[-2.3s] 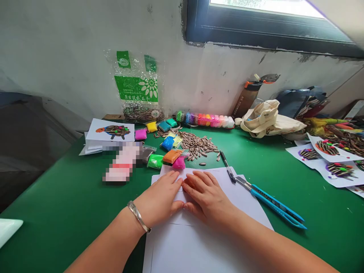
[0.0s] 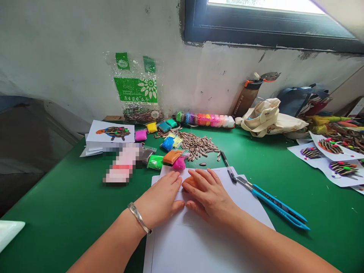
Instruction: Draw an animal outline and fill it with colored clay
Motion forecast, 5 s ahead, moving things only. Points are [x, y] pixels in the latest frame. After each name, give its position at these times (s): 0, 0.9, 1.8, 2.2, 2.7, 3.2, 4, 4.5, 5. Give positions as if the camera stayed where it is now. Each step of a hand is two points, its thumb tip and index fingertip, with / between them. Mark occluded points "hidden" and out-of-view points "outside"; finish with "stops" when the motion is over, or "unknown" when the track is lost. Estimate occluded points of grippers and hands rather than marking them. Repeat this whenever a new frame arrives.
right hand: [188, 202]/[183, 185] [189, 202]/[184, 186] [192, 201]/[187, 191] [194, 198]/[188, 188] [207, 183]/[202, 171] [205, 192]/[198, 179] [200, 189]/[193, 177] [202, 190]/[195, 176] [207, 197]/[198, 178]

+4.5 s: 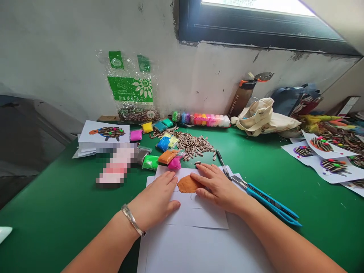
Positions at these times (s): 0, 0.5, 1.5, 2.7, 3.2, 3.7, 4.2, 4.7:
right hand: [198, 190]/[190, 176] [201, 197]/[193, 178] [205, 206]/[195, 187] [203, 208]/[194, 195] [199, 205]/[189, 189] [197, 199]/[191, 182] [197, 192]/[192, 177] [194, 191]/[190, 177]

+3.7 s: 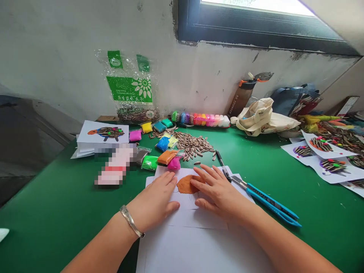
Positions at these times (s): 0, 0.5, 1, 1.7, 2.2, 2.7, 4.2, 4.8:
right hand: [197, 200]/[191, 183] [197, 192]/[192, 178] [193, 192]/[189, 177] [198, 188]/[193, 173] [196, 190]/[190, 176] [202, 188]/[196, 176] [203, 185]/[198, 179] [202, 186]/[199, 182]

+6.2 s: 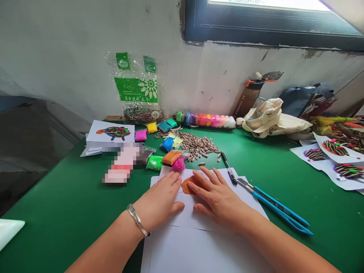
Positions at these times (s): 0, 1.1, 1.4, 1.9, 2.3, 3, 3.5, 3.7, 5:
right hand: [196, 205]/[188, 185] [188, 204]/[183, 190] [189, 203]/[183, 187] [190, 202]/[182, 188] [190, 202]/[183, 186] [188, 205]/[181, 186] [187, 207]/[179, 188] stops

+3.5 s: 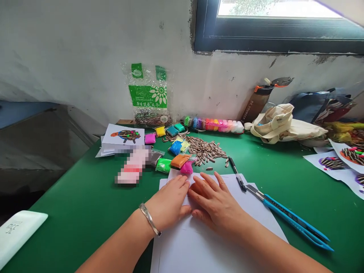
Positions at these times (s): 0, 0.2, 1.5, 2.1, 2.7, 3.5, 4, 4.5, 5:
left hand: [190, 211]/[192, 184] [189, 210]/[191, 184] [187, 208]/[193, 184] [190, 208]/[194, 189] [192, 208]/[194, 194] [190, 209]/[191, 185] stops
right hand: [195, 210]/[188, 191] [194, 209]/[188, 191] [195, 212]/[189, 190] [197, 214]/[192, 202] [197, 215]/[191, 202] [214, 195]/[206, 189] [202, 211]/[195, 202] [202, 212]/[196, 202] [207, 219]/[200, 208]

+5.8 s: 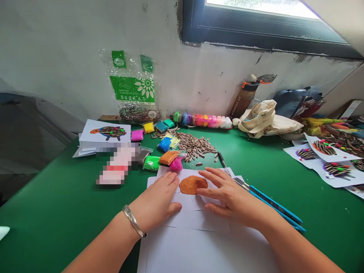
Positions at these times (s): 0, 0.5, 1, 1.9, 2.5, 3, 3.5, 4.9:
magenta clay in clear bag: [176, 165] [176, 165] [176, 165] [176, 165] [176, 165] [182, 167] [176, 175] [174, 177]
left hand: [178, 205]/[180, 180] [178, 205]/[180, 181] [177, 205]/[179, 180] [181, 204]/[181, 179] [181, 202]/[183, 184] [183, 176]/[177, 154] [184, 178]/[183, 169] [179, 177]/[179, 180]
right hand: [207, 206]/[196, 195] [205, 202]/[194, 186] [200, 200]/[193, 183] [187, 159]/[183, 160] [182, 154]/[176, 150] [195, 158]/[190, 149] [188, 167]/[188, 165] [188, 175]/[189, 184]

